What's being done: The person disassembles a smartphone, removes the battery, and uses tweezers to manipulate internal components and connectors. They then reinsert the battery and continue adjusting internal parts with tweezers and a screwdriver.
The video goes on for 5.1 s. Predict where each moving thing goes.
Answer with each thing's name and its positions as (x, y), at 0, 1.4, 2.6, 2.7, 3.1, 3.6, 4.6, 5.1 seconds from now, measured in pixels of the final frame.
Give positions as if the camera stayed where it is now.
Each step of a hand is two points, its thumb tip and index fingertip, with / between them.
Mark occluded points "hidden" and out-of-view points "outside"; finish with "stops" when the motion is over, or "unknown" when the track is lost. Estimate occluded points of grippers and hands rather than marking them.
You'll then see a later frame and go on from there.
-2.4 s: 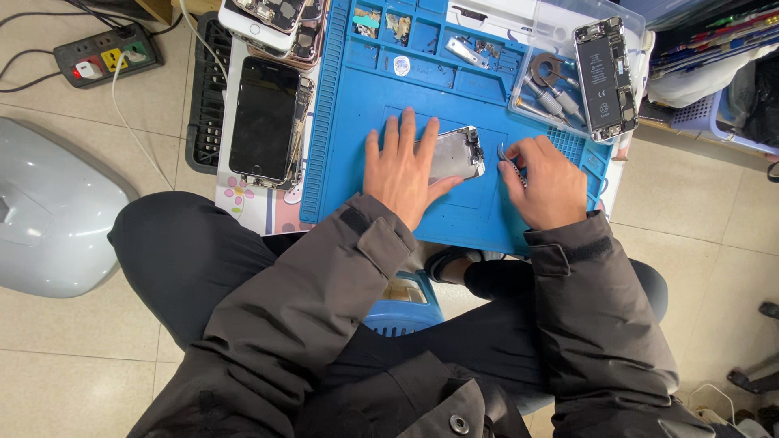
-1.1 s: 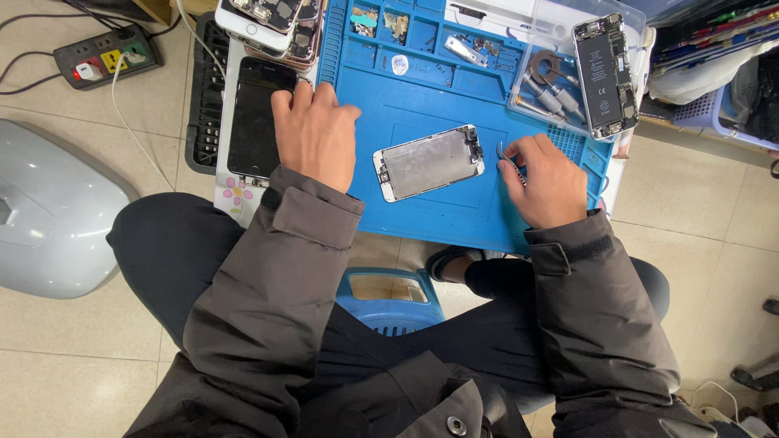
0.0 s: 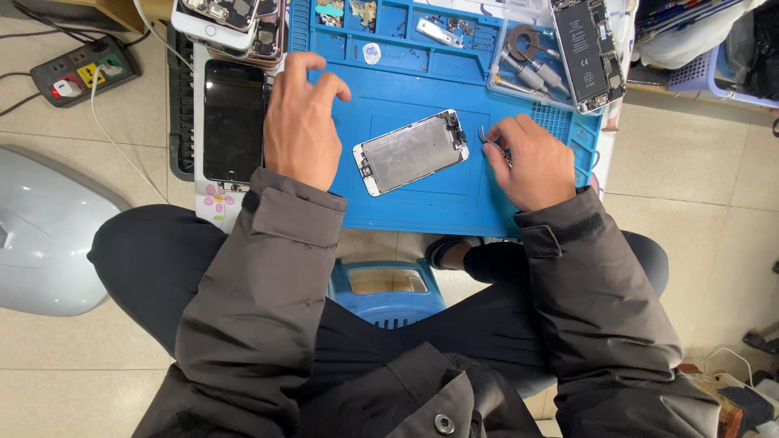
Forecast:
white phone screen assembly with metal backplate: (410, 152) (417, 173) (422, 171) (423, 174) (420, 176) (425, 173) (430, 173) (442, 167)
curved metal tweezers: (497, 147) (478, 156) (489, 141) (482, 117) (358, 17) (333, 13) (340, 6) (449, 71)
left hand: (310, 114)/(339, 103) (403, 141)/(391, 111) (400, 150)/(387, 115) (406, 166)/(397, 139) (408, 169)/(399, 145) (410, 181)/(401, 152) (413, 183)/(404, 152) (418, 127)/(423, 113)
right hand: (488, 146)/(493, 142) (463, 150)/(467, 144) (493, 146)/(496, 144) (482, 122)/(479, 117) (359, 12)/(353, 6) (342, 8)/outside (348, 1)/outside (454, 67)/(444, 64)

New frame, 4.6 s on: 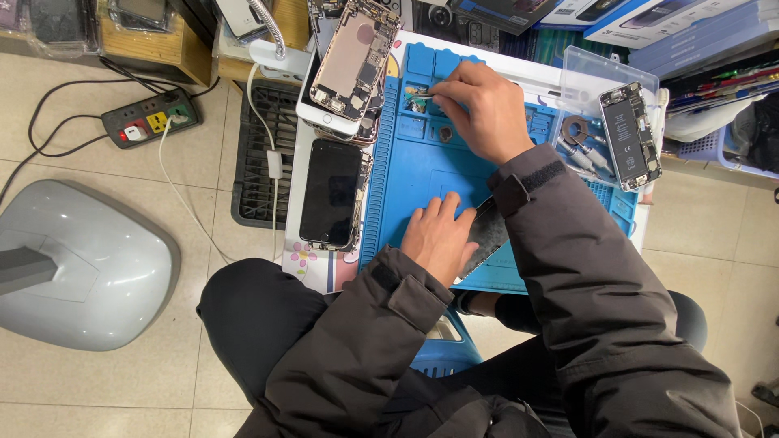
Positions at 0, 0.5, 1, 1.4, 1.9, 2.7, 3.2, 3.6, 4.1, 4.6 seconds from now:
white phone screen assembly with metal backplate: (484, 234) (495, 228) (495, 228) (495, 228) (502, 231) (512, 231) (519, 234) (537, 237) (567, 231) (567, 231)
curved metal tweezers: (430, 97) (534, 163) (570, 246) (572, 244) (583, 220) (554, 222) (551, 223) (564, 225) (574, 260) (581, 249)
left hand: (474, 245)/(469, 217) (503, 207)/(503, 193) (549, 246)/(549, 232) (533, 242)/(530, 232) (518, 246)/(514, 213) (514, 246)/(507, 211) (508, 244)/(503, 218) (524, 242)/(520, 229) (541, 243)/(545, 238) (540, 229)/(545, 225)
right hand: (438, 95)/(432, 90) (538, 160)/(530, 157) (581, 244)/(574, 245) (577, 239)/(569, 240) (592, 220)/(581, 219) (546, 222)/(546, 222) (542, 219)/(540, 219) (552, 223)/(549, 223) (547, 250)/(556, 241) (574, 247)/(572, 237)

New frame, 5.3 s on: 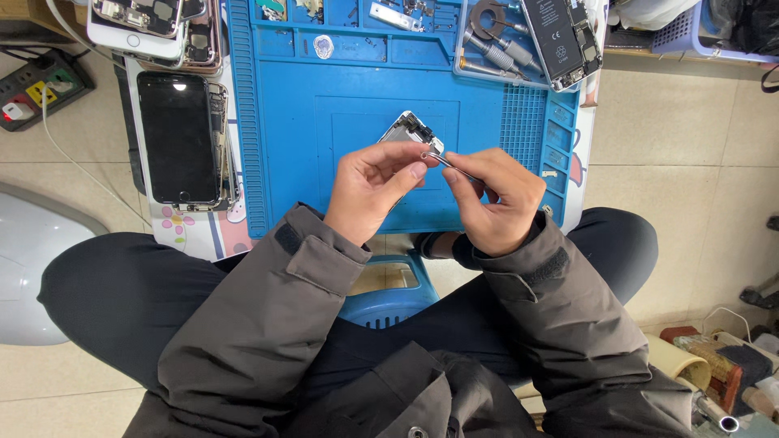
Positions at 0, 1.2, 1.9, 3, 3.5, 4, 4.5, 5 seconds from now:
white phone screen assembly with metal backplate: (400, 139) (400, 139) (400, 139) (400, 139) (400, 139) (400, 139) (406, 155) (407, 152)
curved metal tweezers: (452, 167) (450, 169) (450, 166) (442, 166) (442, 163) (436, 176) (464, 148) (445, 152)
left hand: (428, 167)/(431, 146) (427, 166)/(428, 150) (426, 163)/(429, 155) (424, 162)/(427, 151) (425, 162)/(428, 147) (431, 167)/(431, 150) (416, 169)/(420, 141) (416, 176)/(414, 140)
right hand: (447, 165)/(445, 157) (447, 171)/(446, 159) (448, 166)/(444, 158) (442, 167)/(437, 159) (444, 166)/(441, 157) (443, 174)/(422, 173) (466, 153)/(462, 142) (450, 158)/(449, 151)

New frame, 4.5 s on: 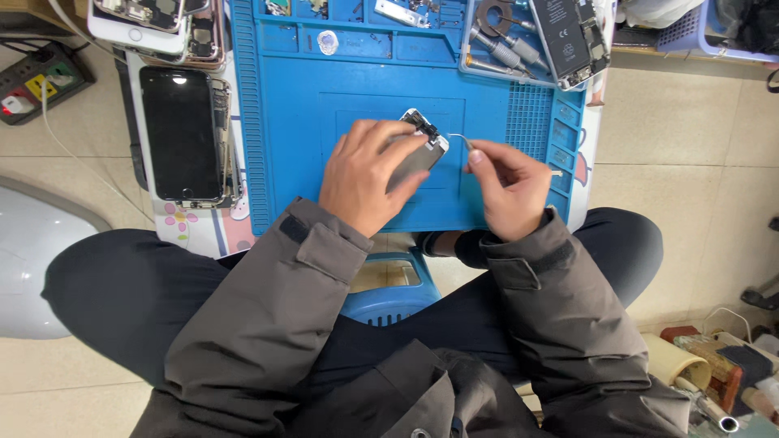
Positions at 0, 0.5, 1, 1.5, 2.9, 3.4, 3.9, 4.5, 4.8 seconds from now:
curved metal tweezers: (470, 146) (451, 151) (451, 147) (450, 150) (478, 147) (478, 129) (469, 129) stops
left hand: (422, 167)/(426, 139) (421, 174)/(420, 138) (421, 173)/(421, 139) (428, 179)/(422, 141) (428, 183)/(434, 136) (428, 180)/(431, 137) (427, 180)/(430, 137) (427, 181)/(421, 136) (426, 179)/(412, 150)
right hand: (472, 152)/(469, 140) (456, 157)/(455, 149) (455, 152)/(453, 145) (454, 153)/(453, 146) (474, 143)/(474, 132) (463, 129)/(460, 123) (444, 132)/(447, 131) (443, 135)/(441, 129) (442, 136)/(440, 131)

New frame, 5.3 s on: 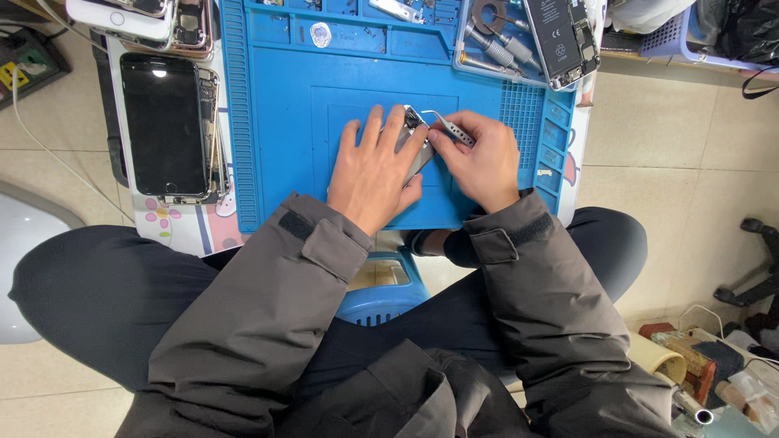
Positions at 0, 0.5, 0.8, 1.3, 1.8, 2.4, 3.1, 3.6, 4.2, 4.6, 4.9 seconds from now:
white phone screen assembly with metal backplate: (408, 146) (410, 146) (411, 147) (410, 147) (409, 147) (403, 150) (401, 149) (399, 143) (398, 141) (395, 155) (400, 170)
curved metal tweezers: (453, 128) (454, 130) (455, 130) (453, 119) (450, 112) (455, 112) (453, 118) (452, 123) (447, 129) (459, 160) (471, 177)
left hand: (418, 176)/(422, 133) (416, 175)/(423, 130) (418, 174)/(422, 130) (418, 174)/(421, 133) (419, 176)/(419, 136) (418, 173)/(388, 111) (400, 176)/(398, 122) (403, 167)/(388, 119) (406, 167)/(393, 121) (427, 156)/(424, 154) (431, 160)/(438, 167)
right hand: (434, 133)/(433, 127) (438, 132)/(433, 125) (439, 132)/(434, 125) (437, 122)/(434, 125) (434, 120)/(437, 124) (437, 120)/(441, 128) (435, 124)/(438, 128) (436, 126)/(437, 130) (439, 129)/(428, 132) (438, 154)/(427, 152) (444, 167)/(436, 165)

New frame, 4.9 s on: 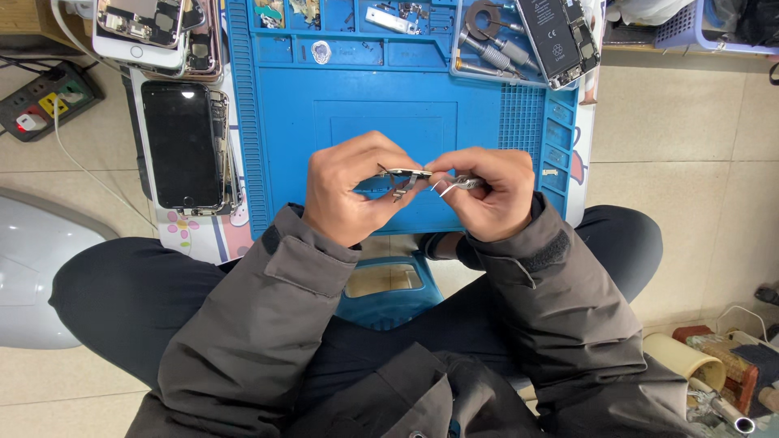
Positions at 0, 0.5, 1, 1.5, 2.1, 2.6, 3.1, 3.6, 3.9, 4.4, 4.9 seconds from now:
white phone screen assembly with metal backplate: (394, 179) (402, 183) (394, 176) (403, 193) (399, 193) (398, 195) (384, 183) (369, 165) (384, 175) (393, 180) (394, 185)
curved metal tweezers: (463, 183) (466, 191) (469, 180) (457, 149) (451, 147) (448, 149) (466, 130) (476, 132) stops
small metal bracket: hidden hidden (550, 209) (550, 209) (550, 209) (550, 209) (550, 209) (550, 209) (550, 209) (500, 185) (434, 154)
left hand: (422, 169)/(427, 175) (424, 172)/(429, 178) (419, 164)/(429, 169) (418, 150)/(405, 177) (403, 145)/(402, 169) (403, 147)/(400, 170) (380, 129)/(372, 116) (370, 111)/(360, 98) (390, 124)/(382, 109) (402, 133)/(395, 119) (407, 137)/(403, 121)
right hand: (438, 174)/(430, 172) (432, 182)/(432, 175) (432, 171)/(430, 167) (424, 149)/(419, 148) (420, 152)/(422, 154) (419, 151)/(421, 156) (460, 126)/(458, 122) (510, 125)/(504, 122) (598, 166)/(603, 161) (563, 209)/(562, 203) (442, 154)/(432, 152)

